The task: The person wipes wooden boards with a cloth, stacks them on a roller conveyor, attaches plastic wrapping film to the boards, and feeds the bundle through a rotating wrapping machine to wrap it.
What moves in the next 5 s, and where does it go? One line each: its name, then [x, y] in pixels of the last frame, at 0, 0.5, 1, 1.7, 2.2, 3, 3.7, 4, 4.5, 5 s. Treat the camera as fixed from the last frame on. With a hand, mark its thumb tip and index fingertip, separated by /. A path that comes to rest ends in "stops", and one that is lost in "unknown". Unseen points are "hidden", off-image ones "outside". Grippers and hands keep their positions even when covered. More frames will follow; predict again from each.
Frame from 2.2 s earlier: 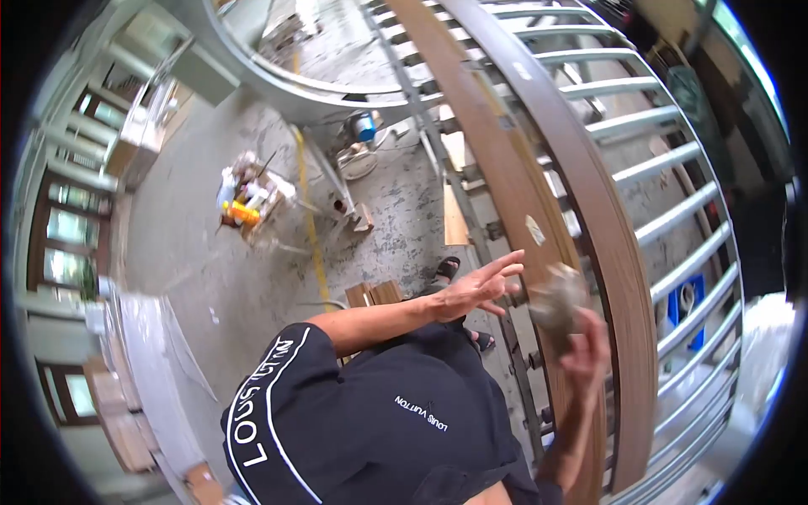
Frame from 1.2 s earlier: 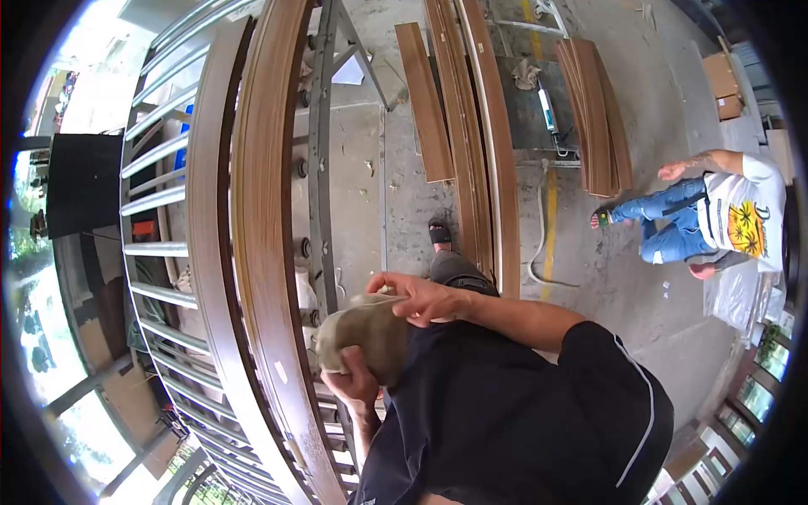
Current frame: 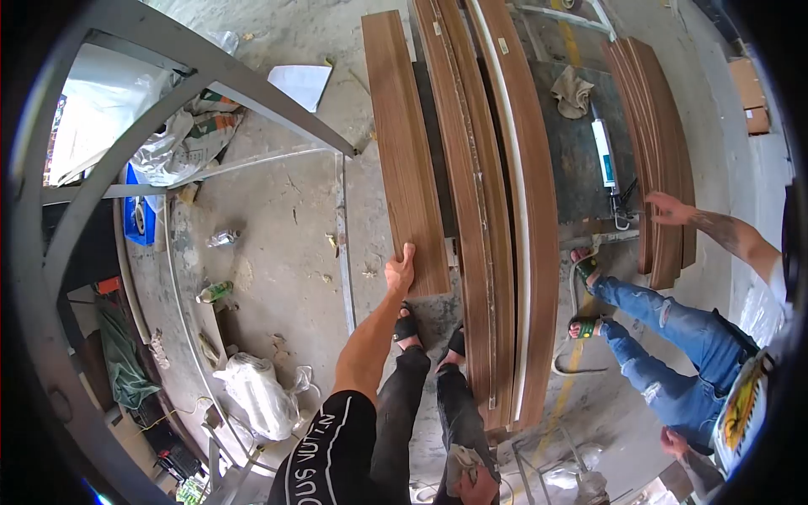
beige wiping cloth: [465, 470] [442, 365] [445, 349] [439, 481] hidden hidden hidden hidden outside outside
short brown wooden board: [404, 151] [407, 165] [429, 186] [455, 313] [603, 363] outside outside outside stops
left hand: [411, 241]/[401, 256] [411, 247]/[398, 263] [437, 273]/[423, 289] [438, 243]/[417, 258] unknown
right hand: [462, 472]/[480, 459] [446, 372]/[446, 357] [470, 322]/[468, 315] [453, 479]/[467, 464] [454, 484]/[470, 458] unknown

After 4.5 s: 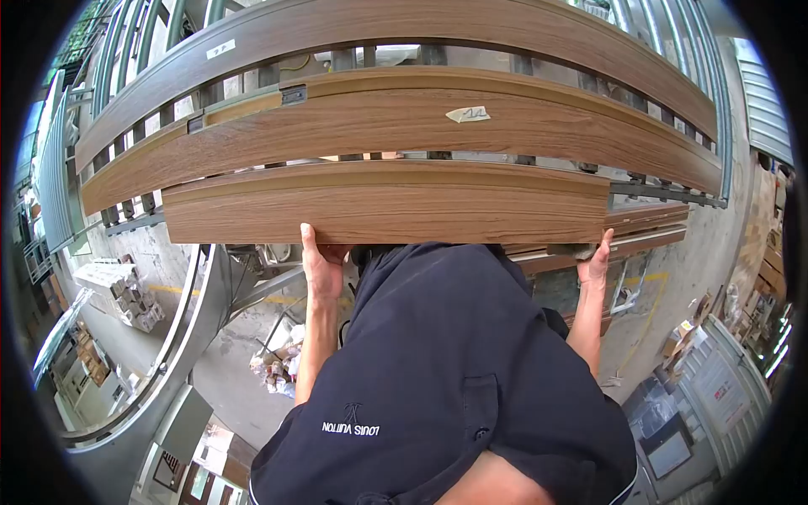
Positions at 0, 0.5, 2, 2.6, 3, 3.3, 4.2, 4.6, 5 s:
beige wiping cloth: [574, 251] [549, 250] [493, 183] [512, 142] [594, 148] [483, 151] [553, 172] [525, 165] [320, 177]
short brown wooden board: [391, 205] [389, 210] [378, 169] [377, 175] [395, 171] [403, 179] [396, 178] [352, 175] [307, 175]
left hand: [301, 226]/[325, 214] [310, 215]/[340, 236] [297, 203]/[317, 200] [272, 204]/[309, 198] [265, 206]/[297, 198] [267, 201]/[295, 195] [260, 199]/[286, 196] [165, 214]/[161, 215] [148, 214]/[156, 210]
right hand: [608, 237]/[595, 219] [590, 228]/[573, 214] [494, 208]/[501, 169] [519, 166]/[528, 129] [582, 164]/[602, 142] [477, 178]/[485, 144] [557, 190]/[563, 161] [535, 171]/[548, 139] [331, 179]/[326, 142]

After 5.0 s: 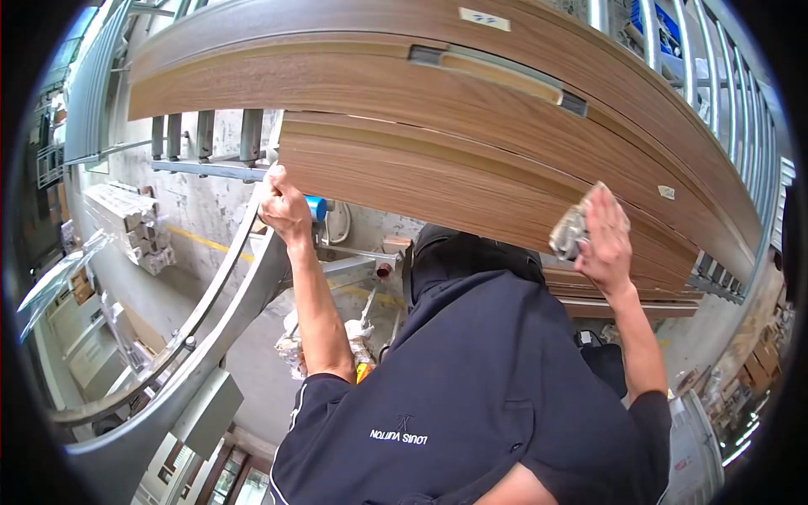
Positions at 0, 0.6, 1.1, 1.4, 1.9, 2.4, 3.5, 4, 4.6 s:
beige wiping cloth: [574, 227] [265, 149] [424, 181] [273, 179] [651, 275] [357, 234] [354, 333] [353, 336] hidden
short brown wooden board: [499, 196] [490, 174] [523, 177] stops
left hand: [277, 168]/[282, 165] [282, 193]/[256, 183] [289, 190]/[260, 176] [249, 223]/[250, 183] [299, 187]/[299, 168] [293, 241]/[272, 227] [357, 341]/[362, 337] [356, 339]/[368, 351] [271, 245]/[269, 238]
right hand: [588, 235]/[594, 200] [263, 166]/[251, 138] [451, 201]/[435, 159] [285, 202]/[260, 180] [641, 295]/[654, 276] [382, 232]/[354, 228] [450, 249]/[448, 242] [415, 265]/[424, 252] [599, 289]/[594, 259]

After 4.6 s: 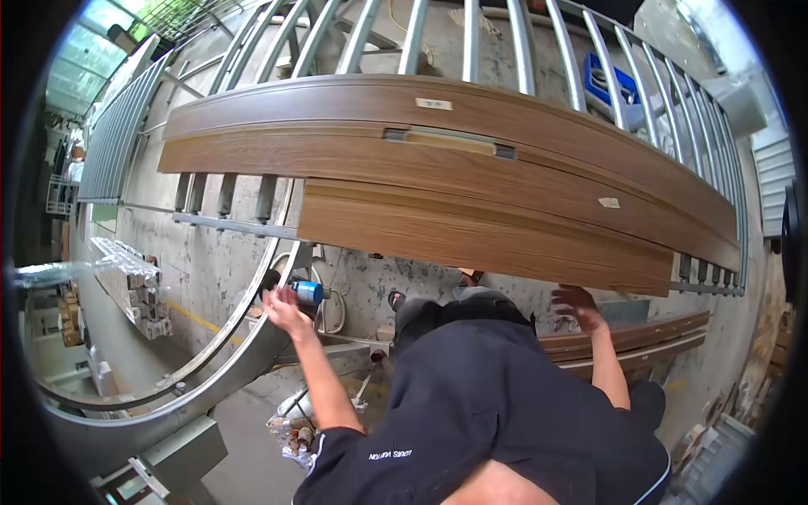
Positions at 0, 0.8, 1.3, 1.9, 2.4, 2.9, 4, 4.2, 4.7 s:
short brown wooden board: [499, 242] [554, 239] [485, 209] stops
long brown board with pale back marked T2: [543, 183] [543, 183] [525, 170] [525, 171] [524, 147] [491, 132] [472, 124] [474, 119] [478, 121]
left hand: [272, 293]/[271, 289] [281, 149]/[292, 148] [270, 145]/[274, 153] [268, 144]/[272, 153] [243, 153]/[264, 145] [248, 132]/[266, 106] [294, 117]/[305, 118] [292, 114]/[303, 114] [297, 114]/[290, 133]
right hand: [569, 306]/[561, 285] [685, 259]/[684, 256] [694, 255]/[698, 241] [654, 218]/[666, 200] [632, 201]/[633, 188] [637, 184]/[636, 167] [622, 140]/[617, 129] [647, 151]/[651, 130] [622, 189]/[615, 132]

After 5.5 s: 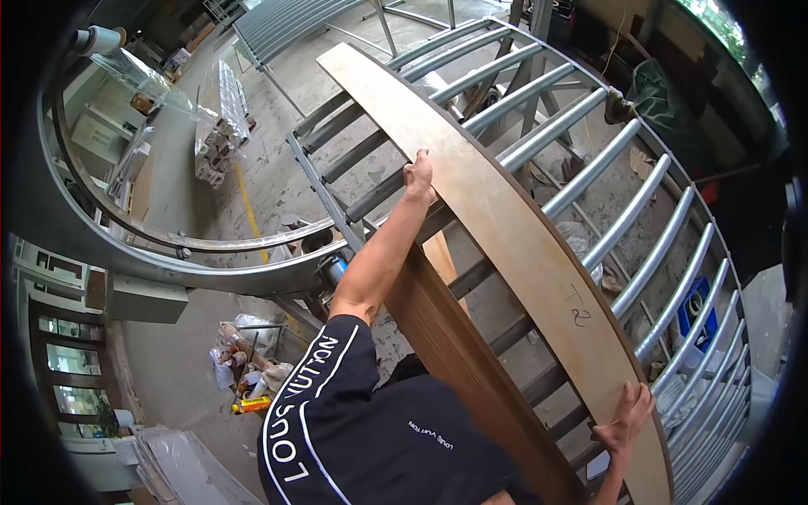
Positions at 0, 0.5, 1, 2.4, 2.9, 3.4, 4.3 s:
long brown board with pale back marked T2: [543, 265] [546, 259] [561, 293] [633, 406] stops
long brown board with white label: [572, 256] hidden hidden [602, 382] stops
left hand: [425, 147]/[440, 151] [427, 139]/[426, 149] [498, 161]/[506, 138] [649, 419]/[650, 398] [647, 417]/[649, 398] [652, 408]/[654, 399] [658, 424]/[652, 410]
right hand: [597, 426]/[632, 384] [603, 416]/[631, 373] [604, 409]/[634, 377] [639, 463]/[631, 477] [641, 464]/[632, 476] [640, 456]/[631, 473] [640, 451]/[630, 474]

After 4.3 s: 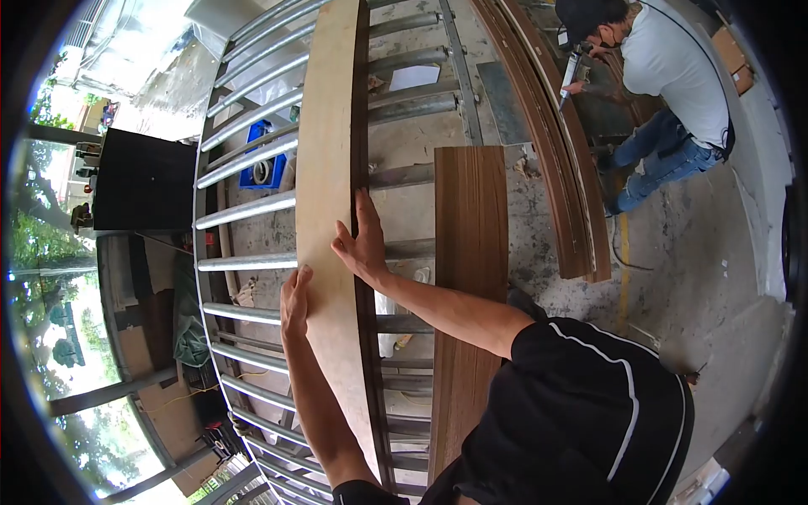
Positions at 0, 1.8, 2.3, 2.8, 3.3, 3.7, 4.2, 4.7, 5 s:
long brown board with pale back marked T2: [331, 297] [347, 401] [367, 488] [371, 495] [361, 443] [340, 420] [335, 268] [331, 258] [330, 260]
long brown board with white label: [365, 300] hidden [389, 497] [393, 502] [384, 452] [374, 388] [363, 272] [365, 275] [366, 283]
left hand: [305, 268]/[314, 271] [343, 501]/[332, 502] outside outside outside [301, 452]/[290, 446] [313, 250]/[308, 266] stops
right hand: [338, 226]/[361, 190] [340, 226]/[337, 210] outside/[337, 504] outside outside [347, 368]/[336, 341] [347, 244]/[359, 209] [353, 257]/[360, 203] [352, 261]/[363, 205]

